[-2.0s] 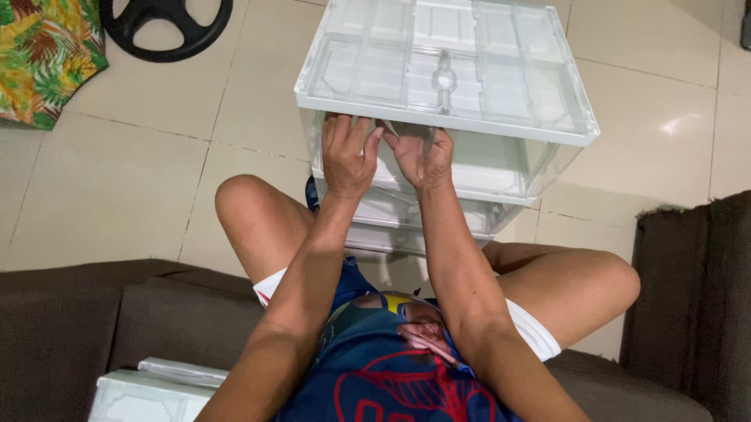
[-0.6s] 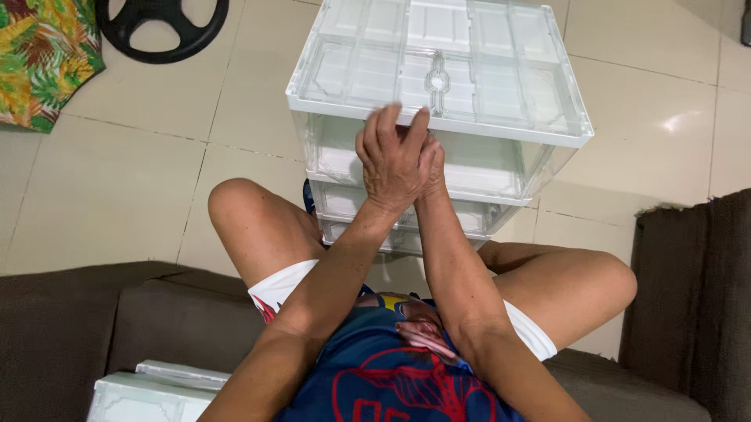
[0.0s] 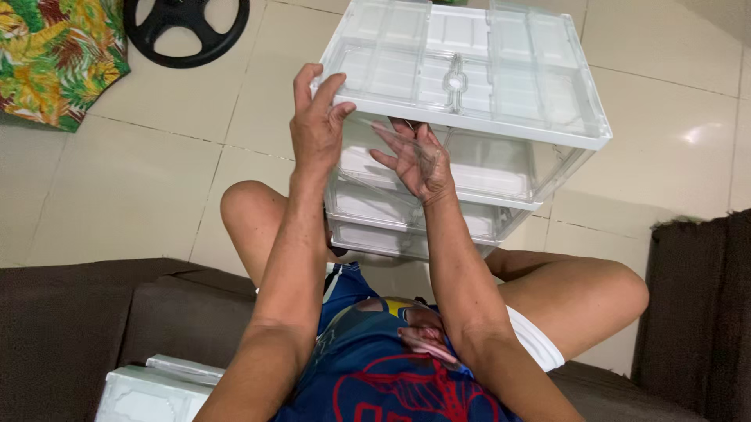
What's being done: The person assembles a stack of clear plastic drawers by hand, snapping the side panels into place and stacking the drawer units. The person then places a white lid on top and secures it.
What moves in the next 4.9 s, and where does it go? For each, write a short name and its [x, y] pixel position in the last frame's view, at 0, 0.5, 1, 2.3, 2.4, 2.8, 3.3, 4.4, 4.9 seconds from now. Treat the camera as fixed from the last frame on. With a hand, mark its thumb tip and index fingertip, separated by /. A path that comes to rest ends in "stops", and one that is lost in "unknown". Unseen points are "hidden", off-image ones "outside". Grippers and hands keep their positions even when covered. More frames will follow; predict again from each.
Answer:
clear plastic drawer stack with white lid: [452, 127] [448, 129] [451, 126] [456, 136] [459, 137] [458, 137] [458, 135] [447, 133] [447, 142]
left hand: [350, 100]/[344, 77] [352, 122]/[291, 58] [333, 131]/[336, 72] [322, 136]/[340, 81] [327, 142]/[344, 85] [369, 188]/[364, 160] [394, 108]/[396, 121] [423, 109]/[436, 118] [454, 133]/[464, 138]
right hand: [425, 126]/[403, 111] [416, 120]/[392, 122] [360, 117]/[353, 106] [421, 115]/[418, 116] [423, 118]/[418, 118] [419, 118]/[412, 121] [430, 119]/[418, 128] [431, 146]/[438, 129] [445, 168]/[466, 170]

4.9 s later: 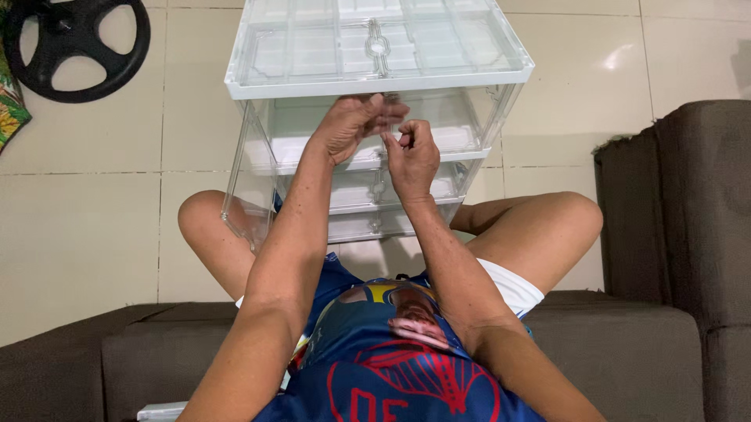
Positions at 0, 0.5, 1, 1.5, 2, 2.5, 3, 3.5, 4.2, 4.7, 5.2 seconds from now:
clear plastic drawer stack with white lid: [375, 108] [372, 116] [375, 119] [373, 119] [375, 114] [370, 111] [374, 113] [368, 107] [359, 103] stops
left hand: [378, 96]/[392, 99] [386, 106]/[400, 102] [379, 78]/[396, 87] [378, 76]/[397, 96] [360, 77]/[373, 90] [335, 74]/[352, 85] [329, 68]/[343, 77] [435, 81]/[448, 111] [450, 73]/[464, 87] [445, 72]/[460, 86] [440, 68]/[451, 74]
right hand: [383, 135]/[403, 132] [389, 150]/[414, 138] [487, 210]/[490, 209] [476, 142]/[490, 121] [429, 74]/[417, 86] [448, 68]/[431, 82] [447, 92]/[427, 100] [456, 121]/[447, 118] [495, 99]/[503, 88] [502, 94]/[509, 82] [499, 99]/[506, 73]

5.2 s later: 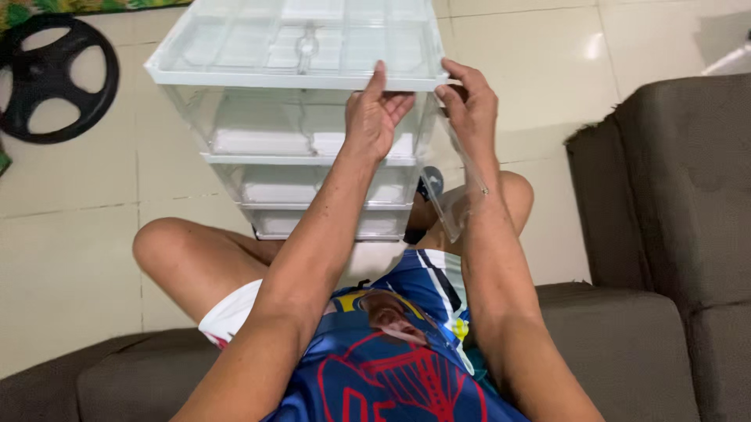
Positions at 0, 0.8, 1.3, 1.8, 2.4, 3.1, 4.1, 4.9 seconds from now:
clear plastic drawer stack with white lid: [305, 103] [314, 114] [319, 108] [318, 114] [320, 121] [319, 117] [320, 104] [324, 96]
left hand: [378, 63]/[395, 69] [334, 139]/[321, 116] [323, 123]/[313, 118] [301, 128]/[266, 67] [146, 170]/[120, 129] [226, 103]/[208, 58] [222, 65]/[213, 45] [223, 63]/[224, 44]
right hand: [441, 89]/[444, 62] [441, 83]/[444, 55] [445, 84]/[449, 59] [447, 80]/[450, 56] [458, 78]/[465, 50] [440, 80]/[447, 49] [358, 89]/[362, 92] [355, 67]/[349, 77]

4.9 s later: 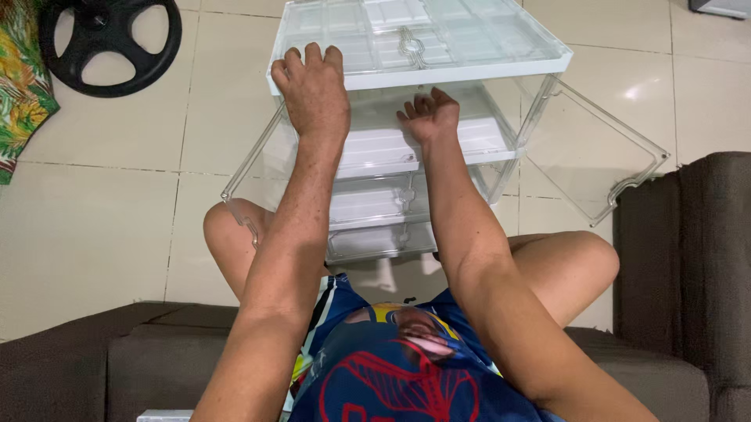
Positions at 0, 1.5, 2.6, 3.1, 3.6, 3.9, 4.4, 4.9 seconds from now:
clear plastic drawer stack with white lid: [405, 117] [423, 121] [428, 118] [433, 117] [437, 108] [443, 103] [450, 98] [444, 89]
left hand: [324, 76]/[330, 57] [333, 75]/[342, 65] [285, 137]/[278, 106] [252, 124]/[254, 116] [298, 125]/[313, 123] [300, 125]/[317, 119] [300, 127]/[312, 115] [309, 135]/[315, 122]
right hand: [436, 91]/[423, 96] [385, 95]/[373, 99] [334, 110]/[323, 109] [322, 106]/[325, 111] [316, 114]/[317, 101] [319, 103]/[323, 94] [347, 82]/[355, 74] [332, 90]/[337, 82]

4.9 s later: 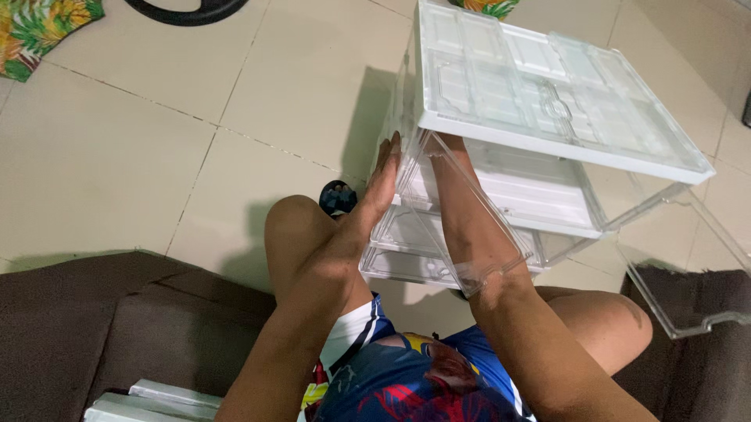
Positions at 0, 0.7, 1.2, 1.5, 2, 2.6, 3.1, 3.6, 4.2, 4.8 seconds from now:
clear plastic drawer stack with white lid: [534, 147] [511, 172] [512, 178] [518, 171] [529, 166] [527, 174] [514, 173] [526, 172] [512, 150] [495, 148]
left hand: [394, 149]/[396, 133] [395, 134]/[402, 126] [389, 141]/[407, 141] [391, 151]/[403, 123] [409, 148]/[410, 122] [408, 152]/[411, 124] [412, 199]/[401, 155] [399, 194]/[403, 172] [421, 134]/[408, 108] [411, 122]/[397, 100]
right hand: [413, 102]/[418, 95] [439, 99]/[422, 94] [432, 104]/[409, 94] [415, 99]/[403, 99] [431, 113]/[424, 112] [429, 114]/[427, 111] [473, 226]/[479, 192] [430, 209]/[439, 168] [457, 166]/[468, 139] [445, 156]/[446, 130]

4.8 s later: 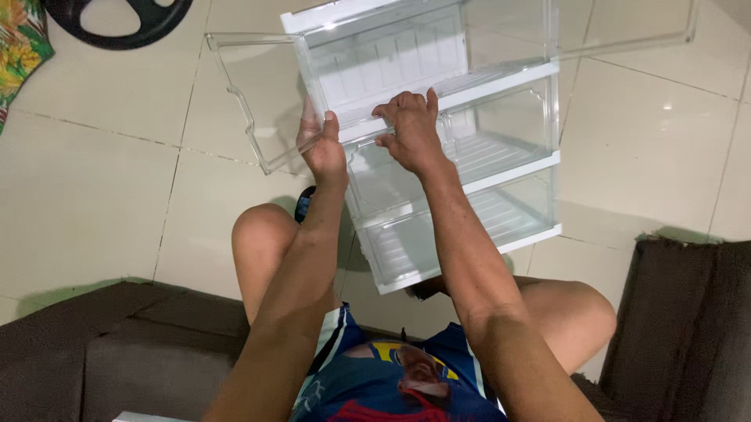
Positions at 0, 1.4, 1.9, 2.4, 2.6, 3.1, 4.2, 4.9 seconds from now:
clear plastic drawer stack with white lid: [434, 129] [465, 133] [474, 111] [481, 106] [483, 115] [480, 132] [494, 130] [491, 147]
left hand: [332, 115]/[313, 91] [369, 120]/[342, 113] [377, 100]/[360, 114] [390, 103]/[356, 97] [398, 124]/[360, 115] [415, 180]/[363, 151] [355, 154]/[348, 97] [339, 116]/[339, 72]
right hand: [380, 146]/[375, 116] [432, 236]/[415, 190] [462, 220]/[435, 171] [480, 208]/[452, 164] [493, 212]/[461, 171] [424, 185]/[405, 155] [390, 138]/[389, 137] [375, 119]/[399, 102]

